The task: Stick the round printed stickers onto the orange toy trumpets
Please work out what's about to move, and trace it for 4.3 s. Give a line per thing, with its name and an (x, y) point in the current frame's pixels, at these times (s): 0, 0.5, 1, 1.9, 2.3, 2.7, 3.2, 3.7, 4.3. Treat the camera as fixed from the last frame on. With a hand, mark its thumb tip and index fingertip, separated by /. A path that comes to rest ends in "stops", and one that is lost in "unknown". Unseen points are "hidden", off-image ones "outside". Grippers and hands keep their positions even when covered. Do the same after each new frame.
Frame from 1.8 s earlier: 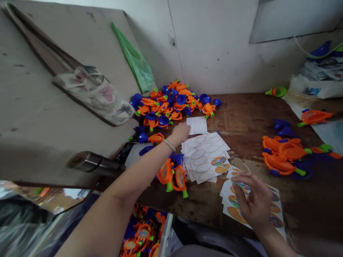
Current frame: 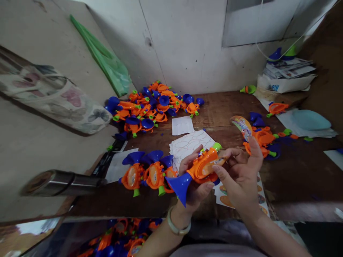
orange toy trumpet with blue bell: (203, 166) (205, 166) (206, 165) (206, 165) (207, 167) (208, 165) (210, 161) (204, 162) (205, 160)
oval cartoon sticker: (243, 126) (243, 125) (245, 125) (246, 125) (249, 119) (240, 122) (223, 123) (209, 162) (207, 167)
left hand: (212, 188)/(198, 157) (213, 179)/(200, 157) (213, 176)/(201, 156) (209, 171)/(201, 155) (210, 176)/(204, 162) (211, 176)/(205, 162) (202, 170)/(197, 152) (206, 172)/(199, 153) (209, 179)/(202, 162)
right hand: (215, 165)/(246, 137) (215, 167)/(246, 139) (214, 167)/(247, 140) (214, 166)/(248, 140) (219, 158)/(247, 135) (216, 156)/(241, 133) (218, 152)/(235, 127) (210, 185)/(218, 159) (210, 162)/(219, 158)

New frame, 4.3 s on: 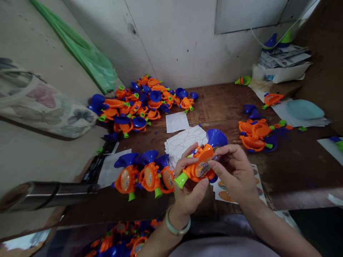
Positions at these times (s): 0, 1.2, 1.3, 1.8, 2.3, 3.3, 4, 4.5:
oval cartoon sticker: (205, 167) (206, 166) (206, 165) (223, 154) (211, 164) (210, 163) (208, 174) (210, 170)
left hand: (207, 180)/(199, 162) (203, 173)/(200, 162) (203, 172)/(200, 162) (198, 172)/(195, 158) (212, 181)/(204, 160) (205, 173)/(203, 160) (201, 173)/(198, 159) (205, 177)/(204, 161)
right hand: (208, 161)/(217, 156) (207, 160)/(217, 157) (208, 159)/(218, 157) (219, 151)/(231, 147) (206, 163)/(218, 154) (204, 162)/(216, 154) (211, 173)/(215, 181) (215, 160)/(223, 160)

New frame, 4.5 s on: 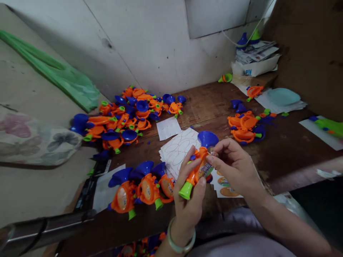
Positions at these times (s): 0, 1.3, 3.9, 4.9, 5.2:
nearly empty sticker sheet: (180, 147) (180, 147) (192, 157) (196, 174) (196, 178)
right hand: (207, 159)/(215, 158) (204, 159)/(210, 152) (206, 156)/(205, 145) (212, 173)/(203, 173) (213, 188)/(206, 189)

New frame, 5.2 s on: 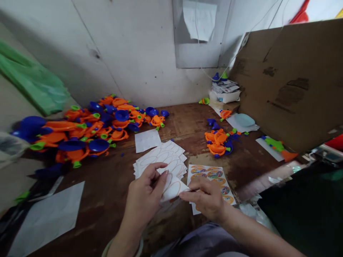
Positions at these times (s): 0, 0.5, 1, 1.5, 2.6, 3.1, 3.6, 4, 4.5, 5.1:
nearly empty sticker sheet: (170, 186) (169, 196) (167, 188) (165, 185) (153, 160) stops
orange toy trumpet with blue bell: (156, 120) (156, 120) (156, 120) (156, 120) (156, 119) (164, 150) (168, 175) (170, 172) stops
oval cartoon sticker: hidden (190, 162) (195, 160) (191, 165) hidden (209, 136) (190, 138) stops
oval orange sticker: hidden (182, 199) (185, 191) (181, 189) hidden (195, 177) (179, 177) (180, 174) (181, 175) (179, 177)
left hand: (167, 172)/(167, 168) (159, 160)/(156, 158) (164, 161)/(166, 160) (162, 161)/(164, 161) (161, 113)/(157, 113) (161, 143)/(158, 141) (182, 194)/(164, 171) (182, 187)/(168, 169) (181, 184)/(170, 170) (177, 184)/(168, 174)
right hand: (186, 195)/(180, 198) (187, 194)/(192, 172) (193, 185)/(188, 173) (189, 183)/(181, 180) unknown

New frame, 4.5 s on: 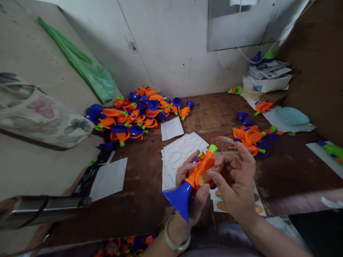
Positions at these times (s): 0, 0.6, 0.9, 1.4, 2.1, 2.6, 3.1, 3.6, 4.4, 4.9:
sheet of orange printed stickers: (236, 195) (236, 195) (236, 195) (236, 195) (236, 195) (236, 195) (236, 195) (236, 195) (232, 189) (233, 185)
oval cartoon sticker: (223, 140) (223, 137) (224, 138) (216, 131) (210, 173) (202, 175) (202, 174) (200, 174) hidden hidden
oval orange sticker: (208, 175) (205, 177) (206, 177) (201, 180) hidden hidden hidden hidden hidden hidden
left hand: (207, 184)/(197, 168) (204, 183)/(195, 172) (203, 184)/(195, 172) (196, 181)/(187, 163) (199, 176)/(191, 156) (201, 189)/(192, 163) (198, 180)/(192, 163) (197, 180)/(191, 165) unknown
right hand: (211, 169)/(235, 145) (212, 164)/(213, 164) (211, 165)/(212, 163) (212, 162)/(227, 134) (216, 164)/(218, 163) (207, 165)/(210, 165) (206, 165)/(208, 166) (203, 164)/(204, 166) (233, 215)/(223, 193) (243, 202)/(232, 199)

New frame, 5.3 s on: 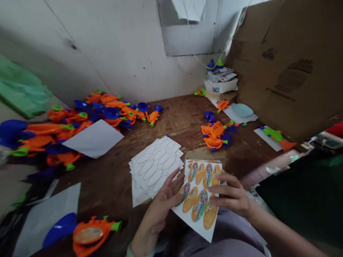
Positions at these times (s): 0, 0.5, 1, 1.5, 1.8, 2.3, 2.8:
sheet of orange printed stickers: (199, 196) (186, 173) (188, 172) (184, 194) (182, 190) (174, 186) (175, 170)
oval cartoon sticker: (183, 193) (169, 189) hidden hidden hidden (171, 159) (176, 177)
oval orange sticker: (190, 199) (180, 189) (179, 189) (177, 190) (176, 190) (173, 189) (172, 186)
left hand: (186, 191)/(180, 169) (176, 188)/(171, 174) (173, 191)/(173, 183) (174, 187)/(178, 206) (162, 182)/(167, 203) (163, 178)/(168, 180) (159, 171)/(161, 177)
right hand: (216, 197)/(208, 203) (195, 181)/(191, 169) (203, 171)/(196, 176) (177, 189)/(172, 186) (180, 207)/(171, 213) (180, 180)/(171, 170) (184, 179)/(176, 188)

